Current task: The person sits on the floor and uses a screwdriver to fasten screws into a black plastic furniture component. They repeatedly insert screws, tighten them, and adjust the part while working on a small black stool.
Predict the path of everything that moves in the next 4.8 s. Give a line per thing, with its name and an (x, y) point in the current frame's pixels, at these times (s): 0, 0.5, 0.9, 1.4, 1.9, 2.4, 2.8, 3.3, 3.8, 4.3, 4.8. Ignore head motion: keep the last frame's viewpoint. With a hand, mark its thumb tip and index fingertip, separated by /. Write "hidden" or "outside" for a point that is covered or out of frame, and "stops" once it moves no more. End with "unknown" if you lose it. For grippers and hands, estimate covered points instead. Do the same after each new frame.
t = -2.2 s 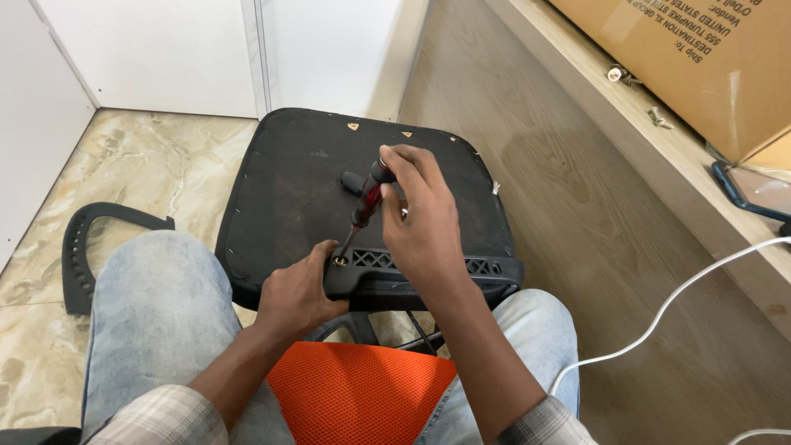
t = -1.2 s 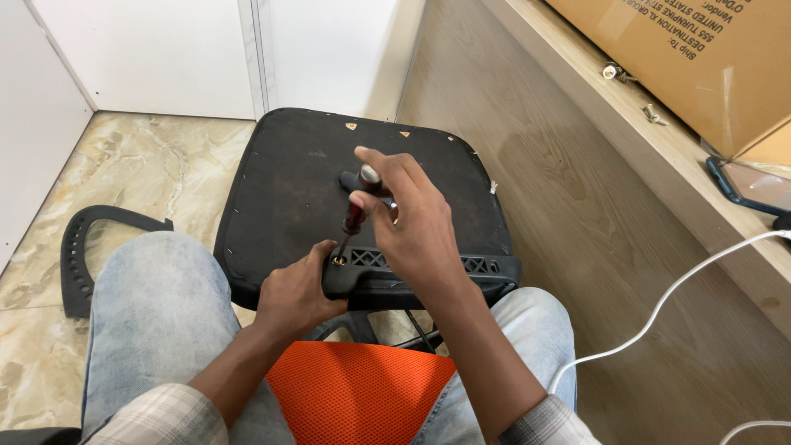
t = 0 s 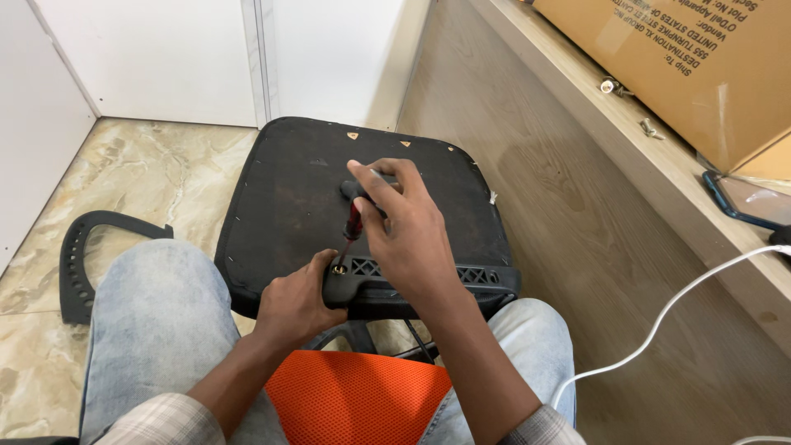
red and black screwdriver: (355, 222) (363, 217) (364, 218) (355, 222) (372, 213) (336, 216) (343, 229) (352, 220) (355, 221) (344, 213) (342, 224)
black plastic lattice armrest: (391, 277) (392, 274) (396, 273) (382, 284) (379, 283) (446, 274) stops
right hand: (357, 205)/(348, 167) (374, 207)/(370, 162) (376, 205)/(369, 171) (345, 202)/(348, 144) (364, 211)/(377, 134) (327, 226)/(322, 166) (339, 222)/(334, 165) (353, 212)/(338, 150) (356, 212)/(343, 149) (331, 223)/(335, 155) (336, 209)/(325, 149)

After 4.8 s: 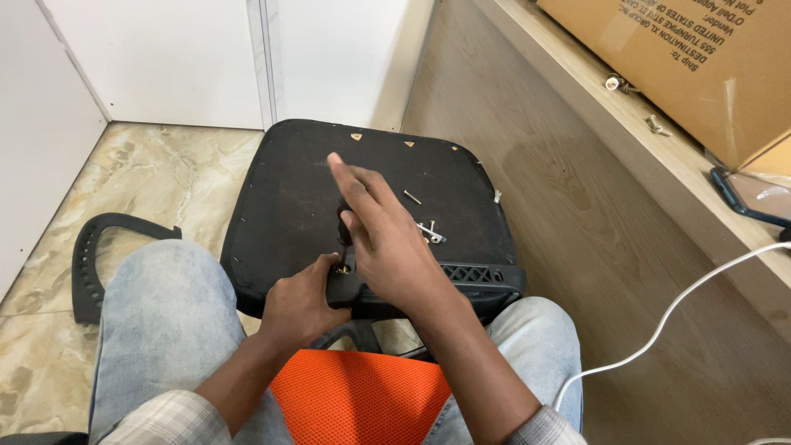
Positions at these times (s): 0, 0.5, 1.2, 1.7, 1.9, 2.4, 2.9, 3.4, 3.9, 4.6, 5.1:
left hand: (348, 311)/(333, 256) (347, 311)/(332, 257) (344, 311)/(331, 259) (345, 311)/(332, 256) (347, 310)/(331, 257) (347, 309)/(332, 257) (345, 312)/(330, 257) (347, 313)/(331, 256) (348, 312)/(331, 257) (350, 312)/(331, 259) (350, 281)/(338, 261)
right hand: (338, 212)/(326, 153) (352, 225)/(346, 163) (330, 217)/(328, 153) (329, 226)/(322, 161) (328, 218)/(325, 143) (336, 229)/(347, 146) (341, 221)/(328, 150) (334, 224)/(339, 151) (334, 227)/(330, 151) (328, 221)/(316, 160) (316, 236)/(309, 180)

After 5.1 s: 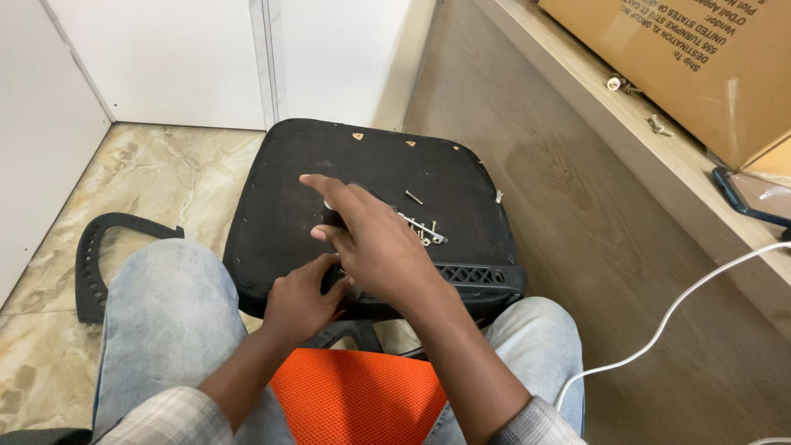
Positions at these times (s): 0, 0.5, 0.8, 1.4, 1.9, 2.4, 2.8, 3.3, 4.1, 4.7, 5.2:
red and black screwdriver: (332, 220) (339, 231) (354, 226) (367, 219) (356, 224) (348, 217) (349, 218) (353, 215) (352, 215) (347, 212) (357, 214)
black plastic lattice armrest: (450, 279) (458, 281) (467, 279) (463, 278) (456, 280) (394, 279) stops
left hand: (353, 280)/(340, 259) (341, 269)/(343, 262) (347, 272)/(343, 262) (346, 271)/(342, 260) (347, 275)/(343, 264) (345, 238)/(345, 221) (352, 235)/(345, 215) (349, 234)/(351, 212) (354, 238)/(346, 205) (355, 226)/(348, 192) (359, 235)/(355, 207)
right hand: (320, 234)/(312, 178) (333, 238)/(312, 198) (349, 213)/(331, 174) (361, 201)/(359, 149) (350, 228)/(337, 176) (358, 220)/(348, 163) (352, 212)/(339, 179) (345, 211)/(323, 176) (343, 215)/(338, 184) (355, 205)/(335, 166) (350, 214)/(349, 183)

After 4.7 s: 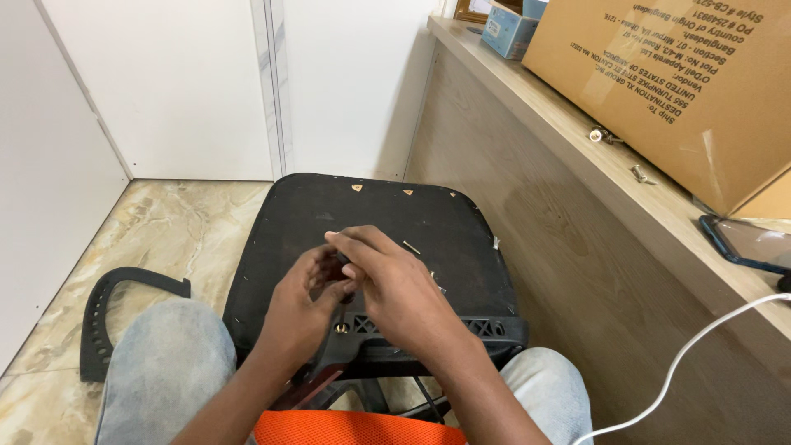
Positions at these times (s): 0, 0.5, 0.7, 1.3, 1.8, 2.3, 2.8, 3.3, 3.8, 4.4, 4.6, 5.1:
red and black screwdriver: (341, 269) (351, 269) (345, 269) (346, 268) (342, 271) (352, 269) (393, 262) (462, 307) hidden hidden hidden hidden
black plastic lattice armrest: (386, 339) (386, 339) (386, 339) (386, 339) (386, 339) (386, 339) (386, 339) (408, 323) (411, 322) (420, 327) (411, 330) (421, 340)
left hand: (350, 281)/(344, 246) (355, 289)/(351, 260) (346, 277)/(348, 251) (351, 289)/(345, 261) (344, 281)/(346, 252) (358, 281)/(357, 256) (346, 314)/(341, 299) (354, 383)/(331, 299) (353, 380)/(330, 295) (352, 365)/(330, 303) (289, 298)/(257, 281) (281, 293)/(237, 268)
right hand: (346, 266)/(327, 227) (342, 273)/(342, 241) (333, 272)/(330, 243) (344, 280)/(353, 249) (332, 277)/(326, 237) (342, 269)/(335, 242) (412, 232)/(413, 197) (428, 233)/(427, 233) (337, 321)/(346, 321) (341, 328)/(351, 323) (413, 302)/(421, 289) (448, 333)/(456, 315)

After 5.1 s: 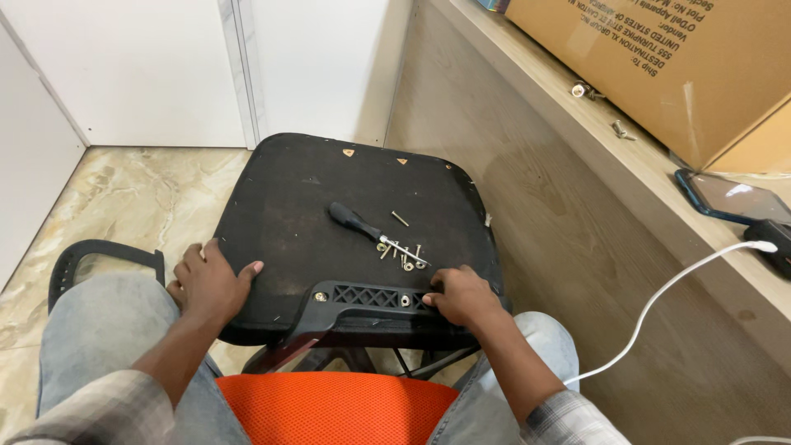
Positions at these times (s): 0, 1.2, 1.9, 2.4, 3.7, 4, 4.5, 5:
black chair seat: (357, 237) (354, 228) (350, 226) (343, 220) (350, 216) (347, 218) (349, 221) (347, 225)
black plastic lattice armrest: (398, 305) (394, 290) (398, 295) (392, 282) (403, 281) stops
left hand: (257, 264)/(209, 240) (316, 348)/(319, 274) (325, 345)/(320, 269) (320, 324)/(313, 253) (365, 314)/(322, 263) (362, 314)/(320, 262) (343, 325)/(321, 265) (342, 321)/(320, 259)
right hand: (426, 300)/(434, 283) (436, 316)/(430, 282) (433, 311)/(430, 272) (432, 290)/(458, 249) (479, 304)/(479, 285) (475, 303)/(478, 279) (402, 265)/(406, 259) (323, 280)/(335, 263)

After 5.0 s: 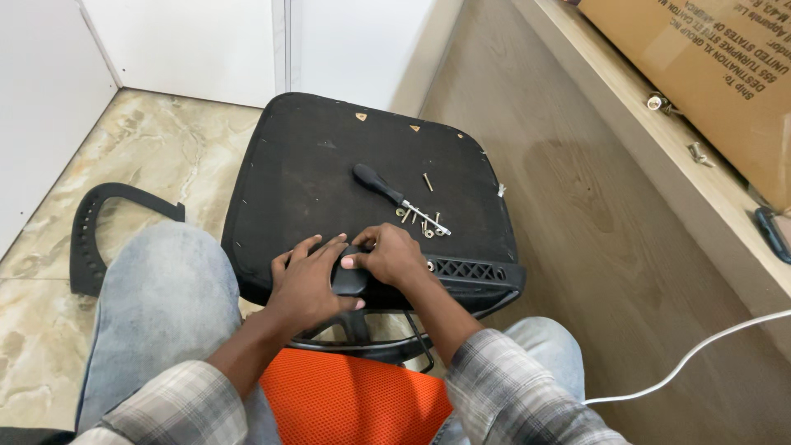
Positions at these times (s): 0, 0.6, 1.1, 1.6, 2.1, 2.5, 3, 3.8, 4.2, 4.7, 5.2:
red and black screwdriver: hidden hidden (377, 216) (359, 212) (319, 222) (344, 202) (328, 196) (354, 205) (387, 228) (379, 235) (391, 220)
black plastic lattice armrest: (433, 274) (449, 275) (421, 274) (415, 273) (450, 278) (432, 277) stops
left hand: (359, 309)/(342, 241) (361, 308)/(343, 244) (349, 264)/(346, 253) (347, 261)/(346, 249) (337, 266)/(340, 265) (356, 231)/(345, 201) (325, 215)/(317, 205) (354, 225)/(351, 210) (275, 221)/(222, 226) (280, 229)/(250, 251) (283, 225)/(246, 246)
right hand: (344, 265)/(357, 247) (345, 246)/(364, 225) (362, 153)/(372, 161) (341, 167)/(354, 156) (311, 222)/(280, 171) (318, 207)/(348, 176) (331, 213)/(320, 173) (357, 215)/(350, 189) (407, 233)/(391, 231) (384, 228)/(389, 226) (414, 217)/(393, 207)

